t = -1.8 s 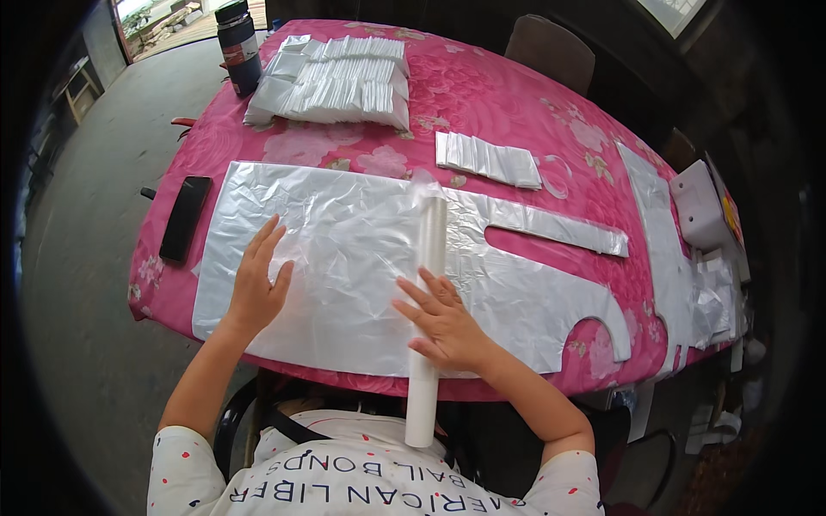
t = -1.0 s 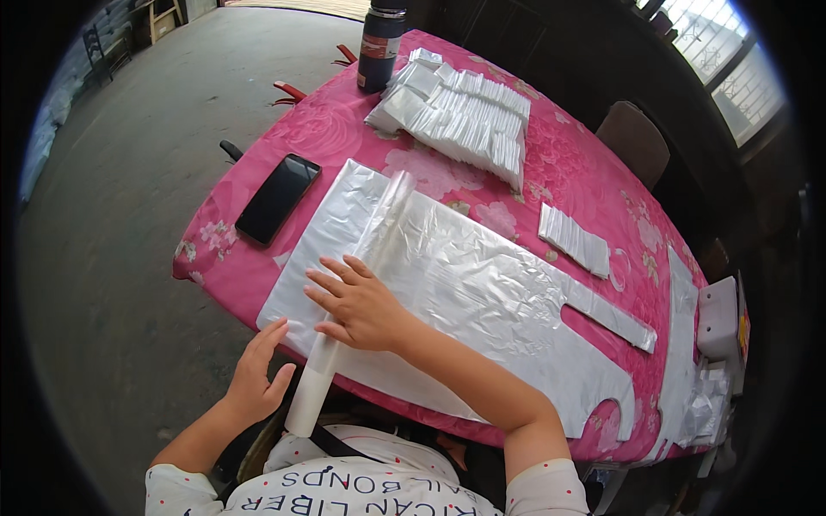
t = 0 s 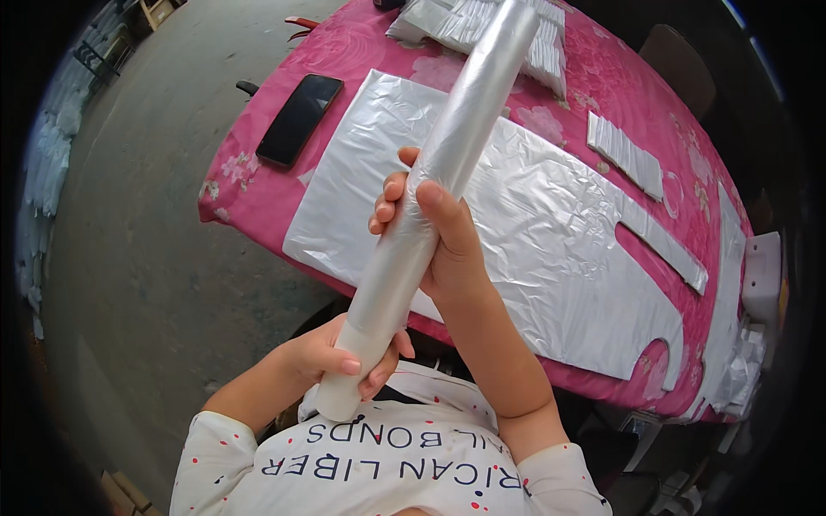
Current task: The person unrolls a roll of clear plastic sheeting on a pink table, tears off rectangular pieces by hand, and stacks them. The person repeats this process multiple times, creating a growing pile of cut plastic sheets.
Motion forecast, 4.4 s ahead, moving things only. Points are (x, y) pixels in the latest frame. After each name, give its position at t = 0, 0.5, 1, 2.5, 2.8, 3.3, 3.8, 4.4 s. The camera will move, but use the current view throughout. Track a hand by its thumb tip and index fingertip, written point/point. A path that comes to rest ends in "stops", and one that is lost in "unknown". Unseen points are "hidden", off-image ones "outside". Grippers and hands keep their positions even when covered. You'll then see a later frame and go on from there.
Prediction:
white plastic tube: (426, 210) (445, 231) (421, 288) (463, 295) (511, 251) (509, 251) (629, 245) (526, 251)
translucent plastic apron sheet: (444, 172) (470, 201) (460, 255) (518, 239) (526, 230) (520, 236) (518, 248) (505, 271)
left hand: (373, 365)/(408, 343) (396, 363)/(414, 350) (388, 331)/(400, 337) (430, 299)/(453, 269) (469, 345)/(498, 298) (465, 373)/(494, 317) (455, 365)/(498, 324) (466, 358)/(498, 341)
right hand: (426, 178)/(404, 149) (447, 218)/(431, 191) (498, 206)/(497, 198) (588, 186)/(585, 188) (575, 176)/(572, 177) (537, 259)/(546, 219) (623, 282)/(639, 253) (551, 273)/(547, 245)

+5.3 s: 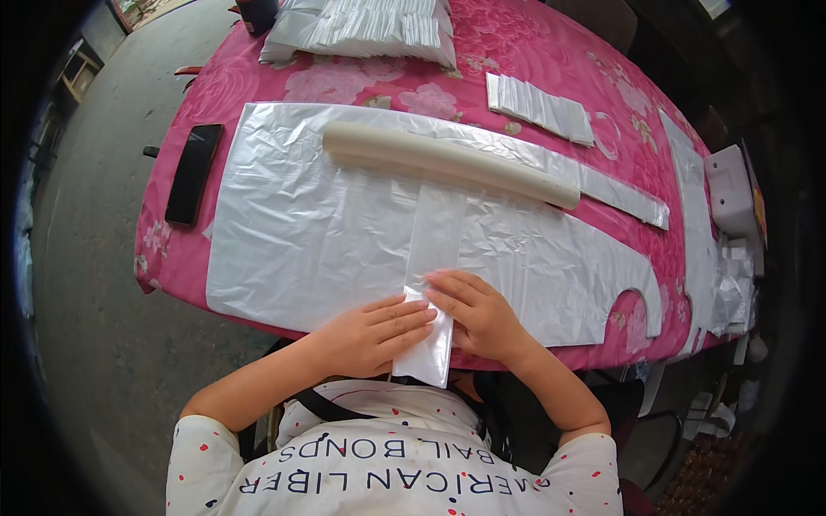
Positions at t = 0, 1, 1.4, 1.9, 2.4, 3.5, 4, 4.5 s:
translucent plastic apron sheet: (435, 258) (442, 223) (443, 222) (442, 243) (432, 267) (433, 246) (429, 259) (396, 368)
left hand: (397, 348)/(430, 320) (439, 314)/(434, 255) (426, 296)/(432, 246) (415, 289)/(436, 267) (401, 300)/(420, 276) (458, 285)/(435, 212) (453, 317)/(445, 234) (380, 373)/(401, 345)
right hand: (453, 315)/(431, 293) (451, 257)/(456, 266) (453, 270)/(448, 232) (462, 267)/(446, 250) (452, 295)/(443, 280) (442, 248)/(455, 266) (472, 297)/(482, 295) (447, 341)/(449, 331)

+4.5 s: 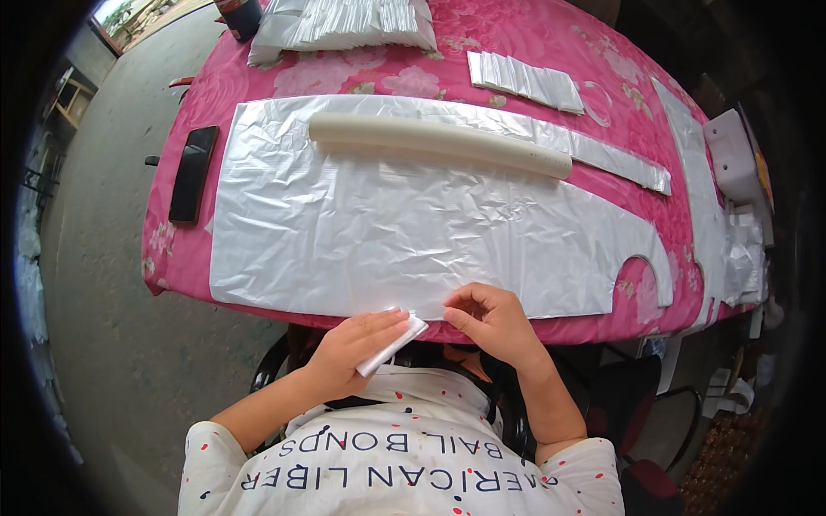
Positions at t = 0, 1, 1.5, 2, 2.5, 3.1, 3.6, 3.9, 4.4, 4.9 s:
white plastic tube: (443, 141) (443, 141) (443, 141) (443, 141) (443, 141) (443, 141) (443, 141) (435, 185) (488, 228) (500, 239)
translucent plastic apron sheet: (394, 343) (368, 325) (373, 326) (377, 330) (402, 328) (559, 91) stops
translucent plastic apron sheet: (413, 210) (413, 210) (413, 210) (413, 210) (413, 210) (413, 210) (413, 210) (413, 210) (413, 210) (518, 230)
left hand: (381, 352)/(400, 321) (338, 311)/(384, 295) (364, 324)/(385, 302) (368, 335)/(387, 303) (374, 319)/(379, 305) (367, 289)/(382, 271) (401, 300)/(410, 274) (425, 298)/(425, 244) (501, 312)/(506, 259) (512, 321)/(521, 270)
right hand: (447, 315)/(448, 306) (404, 345)/(412, 326) (404, 336)/(404, 316) (405, 327)/(403, 308) (427, 319)/(425, 318) (583, 100)/(583, 95) (537, 147)/(538, 130) (497, 242)/(494, 221) (620, 249)/(628, 230) (654, 261)/(658, 265)

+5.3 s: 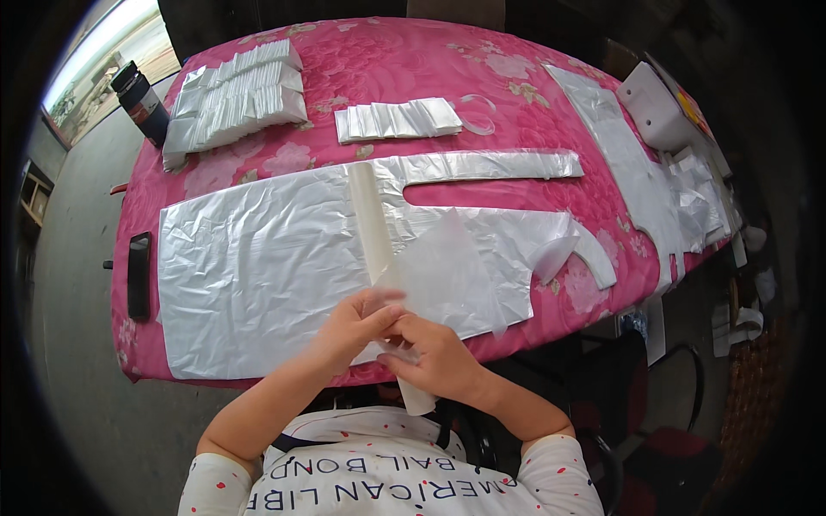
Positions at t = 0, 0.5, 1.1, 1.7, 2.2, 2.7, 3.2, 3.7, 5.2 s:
white plastic tube: (385, 280) (389, 282) (409, 286) (399, 288) (400, 287) (400, 287) (400, 287) (392, 290) (178, 330)
translucent plastic apron sheet: (413, 268) (316, 278) (310, 277) (310, 272) (303, 270) (295, 265) (263, 267) (298, 268) (160, 306)
left hand: (393, 314)/(398, 299) (201, 313)/(205, 309) (355, 298)/(363, 262) (387, 305)/(377, 263) (387, 304)/(379, 263) (393, 303)/(383, 264) (347, 225)/(346, 200) (318, 176)/(348, 186) (201, 443)/(221, 394)
right hand: (388, 358)/(388, 333) (402, 397)/(423, 382) (418, 398)/(427, 388) (385, 235)/(404, 255) (509, 125)/(493, 111) (218, 252)/(219, 225) (276, 344)/(251, 291) (406, 315)/(394, 271) (154, 290)/(172, 264)

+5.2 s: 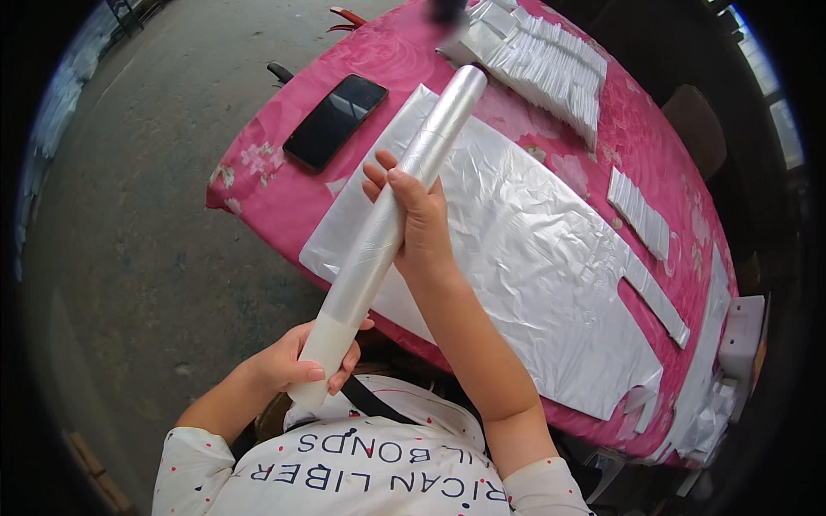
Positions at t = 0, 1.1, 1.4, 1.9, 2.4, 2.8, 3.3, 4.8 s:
white plastic tube: (385, 232) (453, 318) (429, 335) (428, 342) (426, 379) (516, 328) (516, 328) (571, 228)
translucent plastic apron sheet: (401, 197) (492, 296) (493, 305) (499, 311) (548, 299) (531, 285) (529, 284) (517, 297)
left hand: (320, 375)/(367, 324) (413, 366)/(411, 356) (390, 381)/(393, 370) (377, 391)/(383, 376) (359, 398)/(368, 370) (476, 354)/(502, 337) (451, 391)/(487, 360) (455, 383)/(484, 377)
right hand: (394, 168)/(408, 150) (538, 238)/(538, 230) (575, 243)/(565, 239) (572, 261)/(568, 266) (624, 265)/(620, 268) (587, 237)/(583, 239) (551, 297)/(566, 268) (561, 269)/(564, 238)

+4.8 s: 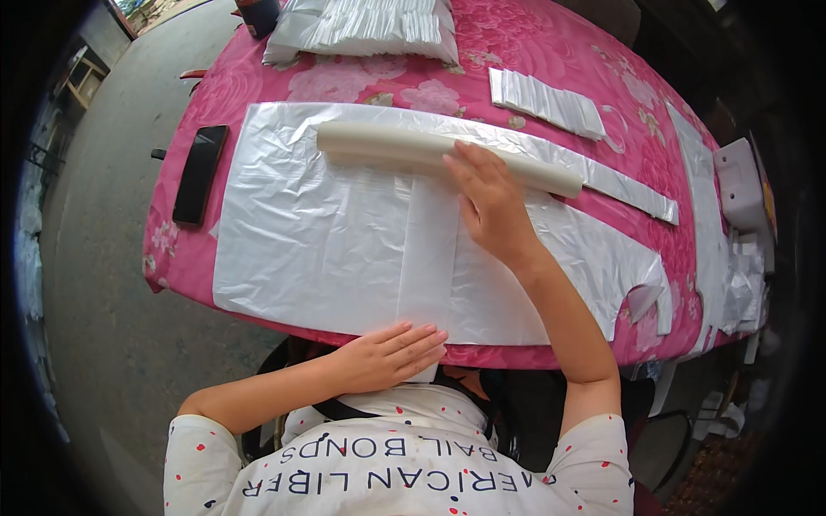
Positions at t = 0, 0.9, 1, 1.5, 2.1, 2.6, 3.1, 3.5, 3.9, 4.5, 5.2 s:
translucent plastic apron sheet: (430, 252) (437, 238) (439, 226) (438, 224) (441, 233) (428, 252) (427, 244) (431, 246) (427, 247) (397, 255) (545, 162)
left hand: (409, 363)/(437, 347) (412, 288)/(414, 247) (408, 278)/(404, 230) (431, 308)/(427, 251) (412, 282)/(430, 261) (409, 299)/(418, 262) (408, 258)/(381, 201) (451, 286)/(432, 215) (451, 293)/(427, 214) (348, 369)/(361, 363) (370, 369)/(372, 351)
right hand: (467, 201)/(448, 168) (452, 274)/(449, 267) (452, 256)/(450, 264) (450, 271)/(462, 245) (464, 259)/(442, 241) (451, 283)/(447, 276) (444, 251)/(453, 264) (444, 249)/(452, 263) (448, 274)/(465, 270) (350, 279)/(362, 229) (555, 172)/(553, 165)

